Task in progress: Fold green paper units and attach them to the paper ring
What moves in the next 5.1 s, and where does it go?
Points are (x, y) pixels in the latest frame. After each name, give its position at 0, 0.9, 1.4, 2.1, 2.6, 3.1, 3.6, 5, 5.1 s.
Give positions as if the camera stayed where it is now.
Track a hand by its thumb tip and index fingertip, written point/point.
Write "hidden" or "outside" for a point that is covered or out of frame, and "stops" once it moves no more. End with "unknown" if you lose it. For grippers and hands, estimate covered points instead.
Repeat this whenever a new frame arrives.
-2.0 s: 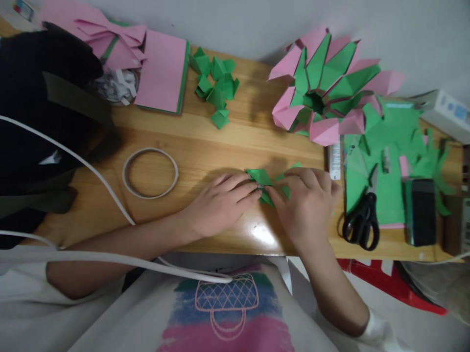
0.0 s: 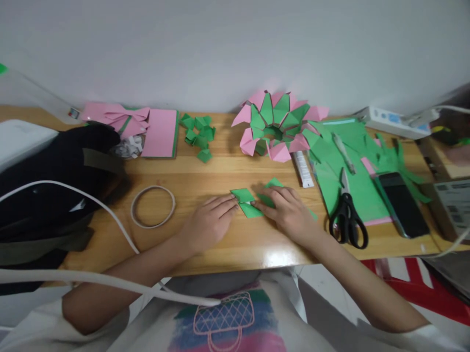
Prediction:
small folded green paper unit: (247, 202) (249, 207) (249, 207) (270, 192) (276, 196) stops
green rectangular paper sheet: (273, 192) (283, 208) (293, 232) (193, 197) (241, 238) (229, 253) (234, 250) (269, 303) (271, 306)
left hand: (230, 215)/(239, 210) (219, 201)/(231, 201) (254, 228)/(251, 222) (186, 203)/(182, 198) (231, 233)/(227, 225) (218, 240)/(215, 240) (228, 240)/(220, 237) (268, 312)/(251, 262) (270, 312)/(253, 264)
right hand: (262, 209)/(251, 204) (281, 200)/(287, 194) (304, 225)/(295, 222) (278, 201)/(275, 201) (268, 228)/(260, 215) (245, 244)/(255, 252) (250, 240)/(254, 245) (300, 272)/(297, 286) (303, 275)/(298, 289)

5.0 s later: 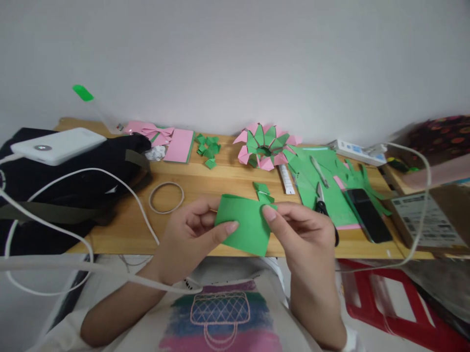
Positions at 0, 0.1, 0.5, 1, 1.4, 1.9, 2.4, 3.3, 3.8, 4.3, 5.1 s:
green rectangular paper sheet: (245, 224) (245, 224) (245, 220) (244, 221) (242, 230) (240, 227) (234, 228) (238, 218) (238, 223) (239, 199) (245, 174)
left hand: (244, 226)/(237, 212) (244, 226)/(238, 213) (240, 224)/(238, 207) (241, 224)/(240, 211) (233, 204)/(230, 203) (232, 205)/(231, 202) (236, 211)/(218, 222) (234, 198)/(238, 206) (231, 201)/(238, 208) (239, 179)/(243, 186) (236, 153)/(239, 165)
right hand: (263, 210)/(263, 224) (264, 210)/(262, 223) (265, 207)/(261, 214) (264, 209)/(263, 215) (261, 212)/(261, 224) (262, 214)/(262, 219) (256, 220)/(260, 238) (252, 207)/(249, 201) (267, 203)/(264, 205) (259, 183)/(254, 186) (286, 156)/(284, 162)

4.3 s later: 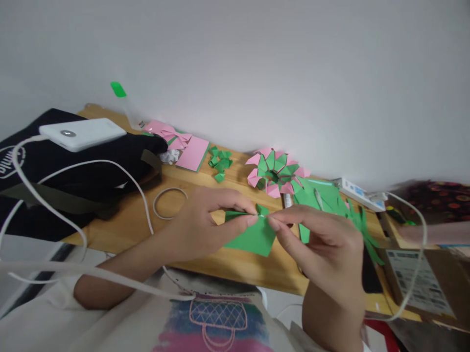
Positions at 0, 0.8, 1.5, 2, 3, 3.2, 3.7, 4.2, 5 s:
green rectangular paper sheet: (252, 235) (258, 207) (258, 207) (259, 227) (266, 241) (267, 241) (268, 240) (269, 242) (266, 237)
left hand: (254, 215)/(257, 223) (253, 184)/(254, 196) (262, 213)/(265, 192) (261, 204)/(266, 195) (270, 205)/(272, 203) (272, 208)/(273, 205) (273, 211)/(276, 204) (270, 210)/(274, 204) (275, 202)/(271, 212)
right hand: (272, 222)/(269, 226) (299, 197)/(297, 203) (266, 216)/(275, 231) (289, 213)/(274, 205) (273, 229)/(275, 227) (275, 223)/(277, 229) (275, 224)/(278, 230) (274, 222)/(278, 230) (271, 222)/(279, 233)

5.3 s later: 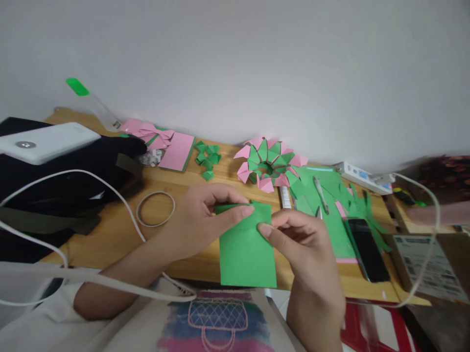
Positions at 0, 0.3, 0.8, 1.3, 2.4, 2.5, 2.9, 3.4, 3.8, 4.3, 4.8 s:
green rectangular paper sheet: (246, 245) (240, 259) (238, 262) (247, 253) (255, 188) (256, 197) (260, 219) (261, 228) (262, 245) stops
left hand: (250, 207)/(248, 216) (252, 212)/(251, 222) (260, 212)/(262, 226) (238, 202)/(234, 216) (243, 195)/(233, 182) (250, 208)/(244, 193) (257, 215)/(266, 215) (257, 213)/(237, 237) (268, 229)/(229, 248) stops
right hand: (260, 227)/(267, 238) (263, 220)/(266, 226) (270, 214)/(269, 222) (275, 211)/(277, 218) (276, 196)/(277, 204) (278, 196)/(281, 195) (288, 219)/(279, 211) (326, 244)/(304, 233) (276, 231)/(282, 220) (271, 226)/(278, 221) (272, 226)/(279, 226)

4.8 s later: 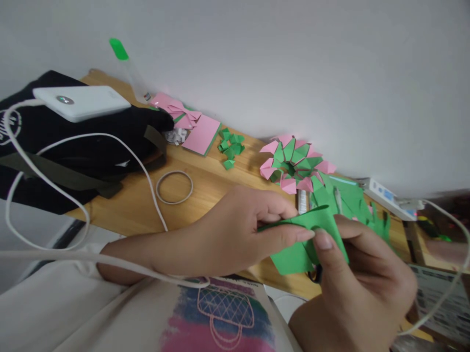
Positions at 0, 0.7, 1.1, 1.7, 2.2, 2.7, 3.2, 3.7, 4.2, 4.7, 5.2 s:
green rectangular paper sheet: (303, 244) (298, 239) (295, 237) (288, 228) (278, 223) (267, 227) (254, 221) (258, 240) (255, 239) (251, 255) (243, 242)
left hand: (312, 230)/(271, 243) (301, 222)/(264, 231) (295, 221)/(260, 229) (282, 215)/(253, 220) (272, 210)/(257, 222) (272, 202)/(268, 211) (257, 193)/(254, 203) (268, 210)/(261, 222) (259, 219)/(256, 217) (246, 257)/(247, 243) (243, 245)/(240, 236)
right hand: (312, 229)/(318, 230) (309, 228)/(314, 221) (307, 211)/(310, 212) (297, 203)/(297, 205) (289, 198)/(281, 199) (281, 206)/(275, 217) (285, 222)/(281, 233) (277, 223)/(274, 235) (273, 238)/(267, 245) (259, 255)/(259, 236) (248, 252)/(245, 239)

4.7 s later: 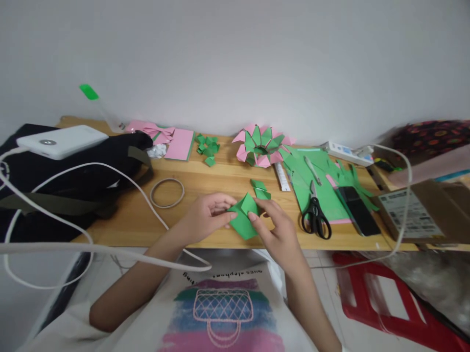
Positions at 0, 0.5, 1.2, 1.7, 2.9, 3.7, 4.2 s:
green rectangular paper sheet: (245, 216) (236, 210) (238, 215) stops
left hand: (240, 216)/(239, 209) (237, 212)/(234, 209) (226, 222)/(231, 209) (222, 229)/(228, 220) (224, 225)/(227, 217) stops
right hand: (252, 214)/(248, 202) (242, 215)/(238, 207) (238, 217)/(234, 219) (235, 213)/(235, 216) (236, 210)/(236, 214) stops

